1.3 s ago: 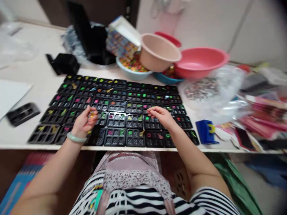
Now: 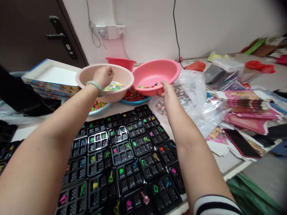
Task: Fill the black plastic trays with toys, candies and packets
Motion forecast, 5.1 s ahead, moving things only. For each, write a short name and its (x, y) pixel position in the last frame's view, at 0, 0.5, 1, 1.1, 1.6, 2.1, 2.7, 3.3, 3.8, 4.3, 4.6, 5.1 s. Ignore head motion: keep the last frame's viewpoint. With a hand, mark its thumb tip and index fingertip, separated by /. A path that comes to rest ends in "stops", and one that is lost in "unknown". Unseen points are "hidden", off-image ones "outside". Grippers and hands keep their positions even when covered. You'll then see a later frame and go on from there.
large pink plastic basin: (166, 80) (173, 79) (173, 89) (173, 90) (169, 96) (172, 91) (166, 82) (165, 79) (162, 77) (163, 90) stops
handful of colorful plastic toys: hidden hidden hidden hidden (158, 116) (156, 95) (134, 118) (141, 138) (138, 138) (142, 138) (154, 139) (151, 154)
small yellow toy: hidden hidden hidden hidden hidden hidden hidden hidden hidden hidden (162, 130) (169, 143)
left hand: (113, 74)/(113, 77) (143, 93)/(147, 88) (159, 121)/(159, 104) (161, 123)/(160, 109) (159, 124)/(162, 115) (162, 90)/(162, 88) (138, 111)/(140, 108) (146, 133)/(146, 131) (143, 133)/(143, 130) (149, 131)/(149, 131) (163, 131)/(162, 132) (163, 150)/(161, 146)

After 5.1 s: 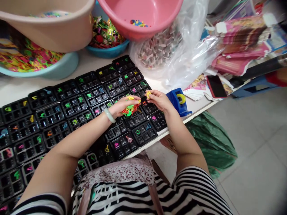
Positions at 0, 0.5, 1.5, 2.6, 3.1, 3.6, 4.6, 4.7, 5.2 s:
handful of colorful plastic toys: (130, 108) (125, 108) (118, 110) (108, 107) (110, 110) (110, 118) (120, 124) (121, 124) (124, 126)
small yellow toy: (148, 94) (139, 79) (126, 62) (125, 68) stops
small yellow toy: hidden hidden hidden (110, 77) (119, 90) stops
left hand: (141, 102)/(141, 99) (130, 99)/(132, 98) (122, 100)/(124, 99) (110, 99)/(113, 96) (111, 100)/(116, 97) (111, 102)/(115, 106) unknown
right hand: (147, 95)/(146, 92) (138, 80)/(136, 78) (124, 62)/(121, 61) (108, 78)/(105, 77) (118, 91)/(119, 92) (111, 114)/(108, 116) (125, 115)/(124, 112) (129, 116)/(128, 113) (133, 120)/(131, 117)

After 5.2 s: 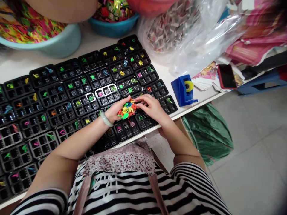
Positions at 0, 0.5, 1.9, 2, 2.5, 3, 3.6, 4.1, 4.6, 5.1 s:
handful of colorful plastic toys: (127, 110) (127, 111) (115, 111) (113, 112) (106, 116) (101, 120) (107, 126) (106, 126) (108, 132) (95, 137)
small green toy: hidden hidden hidden hidden (141, 101) (168, 109) (167, 111) stops
small yellow toy: hidden hidden hidden hidden hidden hidden hidden hidden (115, 125) (129, 133)
left hand: (130, 97)/(138, 101) (133, 101)/(136, 105) (117, 99)/(122, 100) (113, 99)/(120, 101) (107, 105)/(112, 106) (102, 110)/(108, 109) (111, 114)/(115, 116) (111, 116)/(113, 117) (112, 121)/(115, 122) (100, 126)/(102, 126)
right hand: (137, 104)/(134, 101) (132, 100)/(131, 98) (124, 119)/(119, 111) (115, 120)/(109, 117) (139, 103)/(141, 100) (166, 109)/(166, 107) (110, 130)/(108, 127) (148, 122)/(147, 119) (114, 127)/(115, 126) (123, 131)/(123, 131)

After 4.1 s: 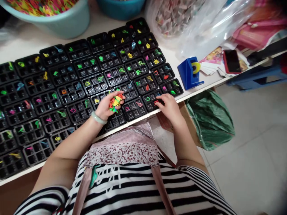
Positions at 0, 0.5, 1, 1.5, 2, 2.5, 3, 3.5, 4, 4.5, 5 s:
handful of colorful plastic toys: (116, 102) (118, 108) (106, 111) (98, 113) (99, 114) (103, 116) (98, 122) (95, 124) (97, 123) (91, 123) (93, 118)
small yellow toy: hidden (123, 104) (136, 113) stops
small yellow toy: hidden hidden hidden hidden hidden hidden (103, 117) (116, 122) stops
left hand: (121, 92)/(123, 93) (122, 96)/(124, 98) (110, 100)/(112, 101) (102, 102)/(105, 102) (102, 102)/(104, 102) (104, 101)/(112, 106) (103, 111)/(106, 112) (99, 112)/(101, 114) (99, 107)/(104, 114) (93, 109)/(98, 111) (94, 104)/(99, 108)
right hand: (155, 102)/(154, 100) (123, 103)/(123, 103) (131, 109)/(130, 110) (122, 98)/(120, 98) (122, 99)/(118, 98) (108, 110)/(105, 106) (104, 121)/(103, 115) (115, 124)/(111, 123) (101, 118)/(99, 118) (99, 110)/(97, 111) (95, 108)/(95, 108)

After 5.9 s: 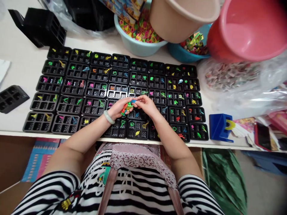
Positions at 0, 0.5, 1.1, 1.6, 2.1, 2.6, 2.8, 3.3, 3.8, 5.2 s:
handful of colorful plastic toys: (127, 108) (127, 110) (132, 109) (120, 116) (103, 127) (93, 129) (88, 131) (81, 136) (83, 133) (53, 128)
small blue toy: (134, 102) (134, 105) (158, 99) (157, 102) (157, 102) (157, 102) (157, 102) (157, 102) (157, 102) hidden
small red toy: hidden hidden hidden (120, 114) (116, 131) (115, 134) stops
left hand: (133, 98)/(137, 99) (134, 101)/(135, 102) (137, 100)/(140, 104) (124, 102)/(125, 109) (111, 116)/(114, 119) (97, 122)/(101, 119) (92, 123)/(97, 121) (88, 127)/(91, 127) (89, 122)/(91, 126) (56, 117)/(55, 122)
right hand: (134, 102)/(136, 100) (134, 103)/(134, 101) (154, 101)/(154, 98) (120, 115)/(119, 116) (116, 132)/(117, 133) (119, 131)/(115, 133) (118, 127)/(114, 128) (109, 120)/(108, 121) (89, 128)/(87, 124) (75, 113)/(72, 112)

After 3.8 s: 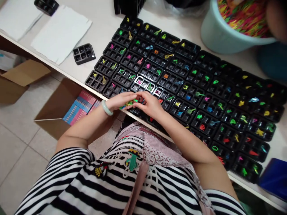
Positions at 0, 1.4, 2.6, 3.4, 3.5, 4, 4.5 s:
handful of colorful plastic toys: (130, 104) (108, 88) (101, 91) (90, 82) (91, 83) hidden hidden
small green toy: hidden (124, 83) (114, 97) stops
left hand: (140, 96)/(137, 101) (114, 79)/(110, 83) (106, 83)/(104, 86) (93, 82)/(94, 81) (93, 83)/(94, 81) (98, 82)/(100, 76) (111, 53)/(112, 48)
right hand: (134, 102)/(134, 98) (124, 83)/(123, 82) (110, 94)/(108, 93) (105, 70)/(104, 71) (105, 71)/(103, 72) (94, 77)/(94, 77) (131, 59)/(131, 60)

